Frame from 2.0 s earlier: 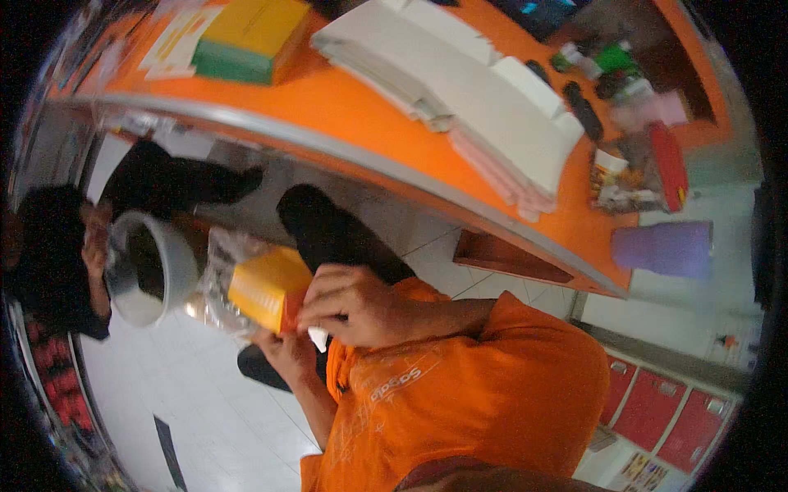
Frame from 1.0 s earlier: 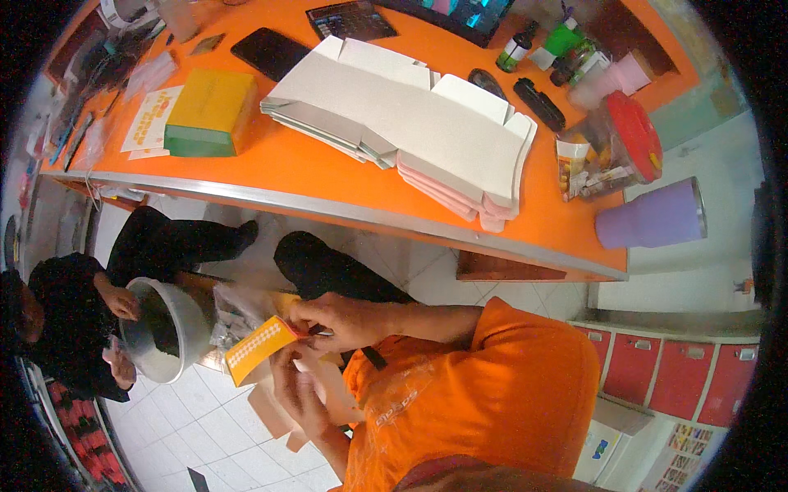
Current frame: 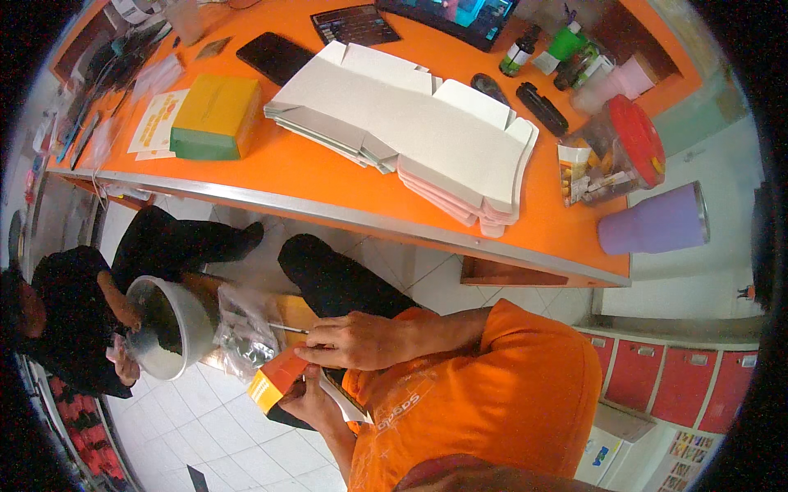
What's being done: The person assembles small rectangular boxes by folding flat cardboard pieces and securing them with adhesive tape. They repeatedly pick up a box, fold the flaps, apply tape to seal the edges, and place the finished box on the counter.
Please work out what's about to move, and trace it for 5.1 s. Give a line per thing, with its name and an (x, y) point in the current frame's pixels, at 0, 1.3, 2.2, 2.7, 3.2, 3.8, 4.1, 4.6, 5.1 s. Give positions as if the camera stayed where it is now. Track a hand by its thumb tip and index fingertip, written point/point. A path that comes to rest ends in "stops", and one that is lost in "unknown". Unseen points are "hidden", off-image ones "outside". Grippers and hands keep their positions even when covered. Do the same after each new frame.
yellow, orange and green cardboard box: (295, 381) (270, 365) (275, 334) (317, 416) (274, 325) (276, 354) (280, 358) (277, 351) (278, 343)
left hand: (308, 364)/(300, 362) (296, 360)/(271, 353) (344, 362)/(335, 364) (346, 381)/(345, 378) (335, 372)/(328, 375) (334, 366)/(339, 364) (336, 367)/(342, 363) (330, 364)/(340, 362) (326, 363)/(340, 361)
right hand: (326, 358)/(298, 352) (302, 384)/(308, 364) (320, 337)/(334, 333) (359, 365)/(335, 365) (332, 352)/(329, 343) (337, 357)/(331, 353) stops

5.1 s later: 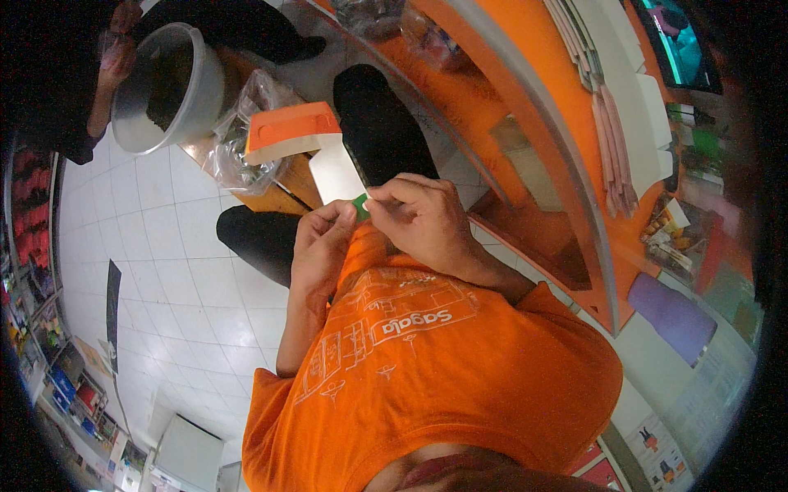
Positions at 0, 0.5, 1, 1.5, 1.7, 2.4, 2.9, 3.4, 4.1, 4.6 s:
yellow, orange and green cardboard box: (310, 150) (294, 165) (260, 167) (273, 162) (270, 170) (262, 191) (257, 191) (283, 191) (335, 194) (320, 176)
left hand: (348, 205)/(365, 212) (343, 219)/(349, 216) (339, 206)/(334, 193) (340, 204)/(342, 196) (344, 202)/(344, 202) (334, 217)/(337, 209) (345, 212)/(333, 198) (307, 206)/(324, 203) (284, 223)/(297, 210) (302, 213)/(290, 187)
right hand: (372, 206)/(377, 195) (364, 216)/(369, 213) (354, 203)/(354, 198) (359, 199)/(359, 193) (359, 198)/(360, 191) (349, 241)/(377, 217) (348, 232)/(368, 214) (339, 224)/(340, 208) (337, 243)/(317, 215) (348, 216)/(331, 198)

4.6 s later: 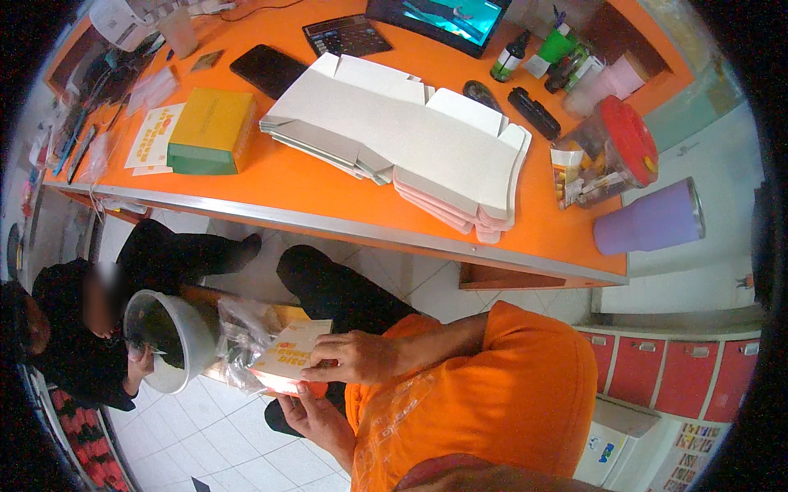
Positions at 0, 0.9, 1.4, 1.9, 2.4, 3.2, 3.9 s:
yellow, orange and green cardboard box: (293, 359) (284, 372) (287, 373) (292, 382) (289, 395) (290, 397) (338, 402)
left hand: (297, 388)/(284, 373) (281, 391)/(279, 380) (299, 375)/(297, 373) (311, 372)/(304, 371) (301, 390)/(284, 380) (306, 387)/(287, 376) (288, 409)/(270, 382)
right hand: (326, 375)/(305, 371) (321, 375)/(305, 369) (319, 358)/(313, 356) (323, 371)/(310, 365) (322, 394)/(305, 393) (312, 405)/(285, 388) (326, 383)/(296, 366)

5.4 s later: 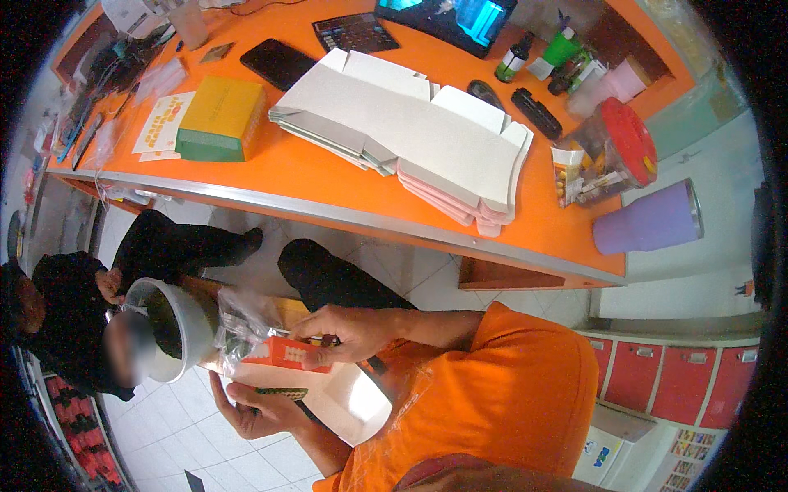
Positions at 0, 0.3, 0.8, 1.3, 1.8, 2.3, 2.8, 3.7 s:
yellow, orange and green cardboard box: (314, 384) (320, 368) (332, 374) (329, 376) (302, 356) (202, 159) (174, 143) (175, 140)
left hand: (227, 388)/(206, 375) (291, 371)/(286, 360) (302, 390)/(285, 390) (324, 395)/(294, 379) (288, 378)/(262, 366) (190, 158)/(155, 106) (199, 193)/(175, 175) (218, 161)/(164, 134)
right hand: (301, 364)/(296, 358) (318, 343)/(309, 331) (336, 352)/(326, 329) (354, 371)/(324, 356) (354, 370)/(291, 314) (191, 220)/(193, 96) (210, 159)/(196, 114) (286, 115)/(293, 64)

